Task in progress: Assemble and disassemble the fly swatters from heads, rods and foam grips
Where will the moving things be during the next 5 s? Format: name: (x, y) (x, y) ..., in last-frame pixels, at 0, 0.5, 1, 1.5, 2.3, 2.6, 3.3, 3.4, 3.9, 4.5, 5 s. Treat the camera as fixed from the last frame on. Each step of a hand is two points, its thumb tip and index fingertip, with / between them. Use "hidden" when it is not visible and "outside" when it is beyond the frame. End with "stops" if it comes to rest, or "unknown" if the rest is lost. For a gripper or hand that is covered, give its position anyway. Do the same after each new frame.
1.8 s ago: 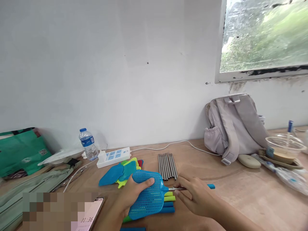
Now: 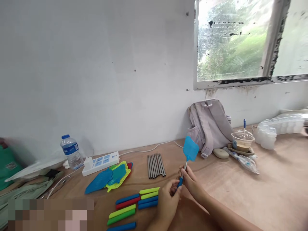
blue fly swatter: (186, 164) (201, 164) (197, 167) stops
metal rod: (163, 164) (163, 164) (163, 164) (162, 162) (176, 178) (175, 184) (162, 178) (159, 178) (155, 178) (154, 174) (151, 171)
blue foam grip: (148, 205) (148, 205) (148, 205) (148, 205) (148, 205) (153, 205) (153, 204) (153, 203) (150, 197) (149, 203) hidden
right hand: (182, 166)/(180, 167) (207, 166)/(201, 162) (196, 170)/(194, 169) (164, 171)/(163, 170) (172, 183)/(174, 181) (170, 185)/(172, 188) (156, 179)/(159, 194) (150, 180)/(154, 193) (148, 175)/(152, 192) (148, 176)/(153, 193) (152, 173)/(152, 178)

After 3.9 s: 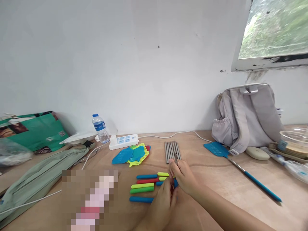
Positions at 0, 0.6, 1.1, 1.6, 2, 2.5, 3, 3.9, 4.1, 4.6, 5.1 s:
blue swatter head: (137, 153) (137, 153) (134, 154) (152, 178) (151, 181) (146, 175) (152, 167) (147, 162) (149, 162) (205, 144) (212, 147)
metal rod: (176, 164) (175, 161) (172, 157) (177, 155) (176, 160) (174, 167) (174, 165) (179, 160) (180, 162) (226, 155) (233, 161)
blue foam grip: (175, 184) (176, 190) hidden hidden hidden (211, 157) (209, 159) (217, 158) (215, 164) (243, 168) (260, 180)
left hand: (175, 189)/(178, 185) (126, 161)/(132, 150) (125, 151)/(129, 148) (158, 154)/(160, 160) (165, 168)/(162, 168) (164, 173)/(165, 173) (165, 167)/(164, 157) (154, 150)/(151, 147) (157, 152)/(152, 146) (147, 151)/(142, 146) (148, 182)/(150, 182)
right hand: (169, 160)/(172, 176) (169, 161)/(173, 177) (173, 159)/(173, 164) (180, 157)/(176, 155) (180, 162)/(178, 161) (175, 169)/(172, 169) (173, 166)/(177, 167) (179, 162)/(178, 162) (182, 166)/(178, 163) (231, 161)/(226, 160) (210, 177)/(204, 177)

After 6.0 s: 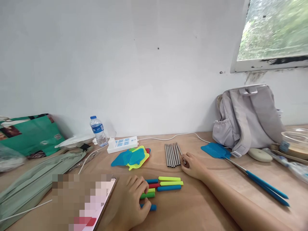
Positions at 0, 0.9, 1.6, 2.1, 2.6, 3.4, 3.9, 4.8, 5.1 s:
blue swatter head: (136, 157) (136, 157) (136, 157) (136, 157) (138, 156) (156, 174) (150, 184) (143, 179) (142, 180)
metal rod: (180, 153) (200, 149) (196, 163) (192, 169) (201, 159) (185, 159) (181, 171) (176, 182) (176, 186)
blue foam grip: (146, 207) (170, 203) (169, 177) (172, 182) (198, 195) (216, 175) (228, 161) (225, 174) (225, 179)
left hand: (142, 200)/(146, 198) (165, 195)/(168, 192) (177, 176)/(179, 174) (179, 182)/(181, 184) (135, 163)/(142, 152) (157, 159)/(159, 159) (163, 194)/(169, 181) (162, 200)/(166, 194) (163, 196)/(165, 197)
right hand: (184, 165)/(183, 164) (187, 153)/(187, 152) (192, 150)/(191, 161) (182, 166)/(180, 172) (187, 151)/(191, 162) (186, 164)/(178, 161) (188, 173)/(180, 168) (181, 183)/(183, 188) (177, 186)/(179, 186)

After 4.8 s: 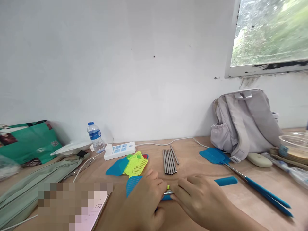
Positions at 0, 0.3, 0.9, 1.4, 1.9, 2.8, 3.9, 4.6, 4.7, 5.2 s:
blue swatter head: (137, 189) (135, 192) (184, 168) (202, 159) stops
metal rod: (169, 192) (170, 199) (215, 183) (231, 178) stops
blue foam grip: (223, 182) (223, 188) (247, 196) (266, 202) stops
neon yellow swatter head: (136, 166) (136, 166) (136, 166) (136, 166) (136, 167) (143, 166) (125, 150) (130, 151) (133, 152) (190, 146)
metal rod: (175, 155) (175, 155) (175, 155) (175, 155) (174, 154) (183, 150) (154, 169) (158, 172) (159, 172) (186, 174)
left hand: (158, 211)/(161, 205) (159, 207)/(161, 208) (131, 160)/(132, 152) (116, 169)/(120, 164) (134, 179)/(134, 170) (141, 173)/(142, 174) (139, 156)/(138, 152) (150, 160)/(149, 157) (152, 160)/(150, 157) (163, 183)/(167, 185)

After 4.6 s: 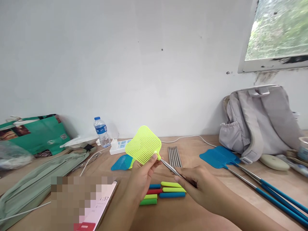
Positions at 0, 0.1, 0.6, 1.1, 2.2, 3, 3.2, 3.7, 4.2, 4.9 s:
neon yellow swatter head: (143, 145) (145, 146) (200, 143) (231, 157) (234, 164) (222, 169) (221, 168) (225, 157) (227, 146) (219, 153)
metal rod: (172, 169) (172, 169) (196, 173) (200, 171) (200, 171) (196, 174) (197, 175) (202, 169) (242, 171) (242, 170)
neon yellow foam grip: (171, 184) (171, 184) (171, 184) (174, 184) (176, 176) (176, 178) (178, 180) (185, 179) (269, 212) (278, 196)
left hand: (158, 156)/(156, 153) (159, 157)/(157, 154) (169, 180)/(173, 182) (171, 183)/(172, 185) (170, 174)/(172, 180) (175, 180)/(172, 184) (177, 181)/(174, 185) (181, 187)/(181, 182) (167, 192)/(173, 192) (158, 190)/(162, 193)
right hand: (176, 179)/(189, 190) (175, 177)/(189, 189) (191, 162)/(194, 169) (196, 165)/(204, 170) (195, 164)/(204, 172) (190, 172)/(196, 185) (190, 173)/(196, 186) (194, 166)/(196, 173) (242, 176)/(237, 171) (204, 173)/(198, 170)

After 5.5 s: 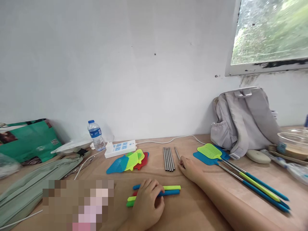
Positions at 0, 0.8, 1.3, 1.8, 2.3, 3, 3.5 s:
metal rod: (179, 157) (211, 182) (211, 195) (213, 197) (204, 180) (201, 179) (194, 194)
blue foam grip: (168, 192) (173, 194) (179, 207) (188, 211) (219, 219) outside (238, 202)
blue swatter head: (118, 166) (118, 166) (118, 166) (118, 166) (121, 165) (153, 189) (164, 199)
left hand: (158, 197)/(164, 196) (170, 196)/(173, 197) (178, 208)/(181, 208) (185, 214)/(188, 211) (120, 173)/(125, 162) (144, 182)/(146, 176) (158, 186)/(155, 183)
right hand: (181, 167)/(181, 166) (206, 178)/(201, 187) (200, 191)/(194, 190) (195, 199)/(191, 201) (198, 181)/(197, 183) (197, 180)/(196, 187) (196, 195)/(190, 193)

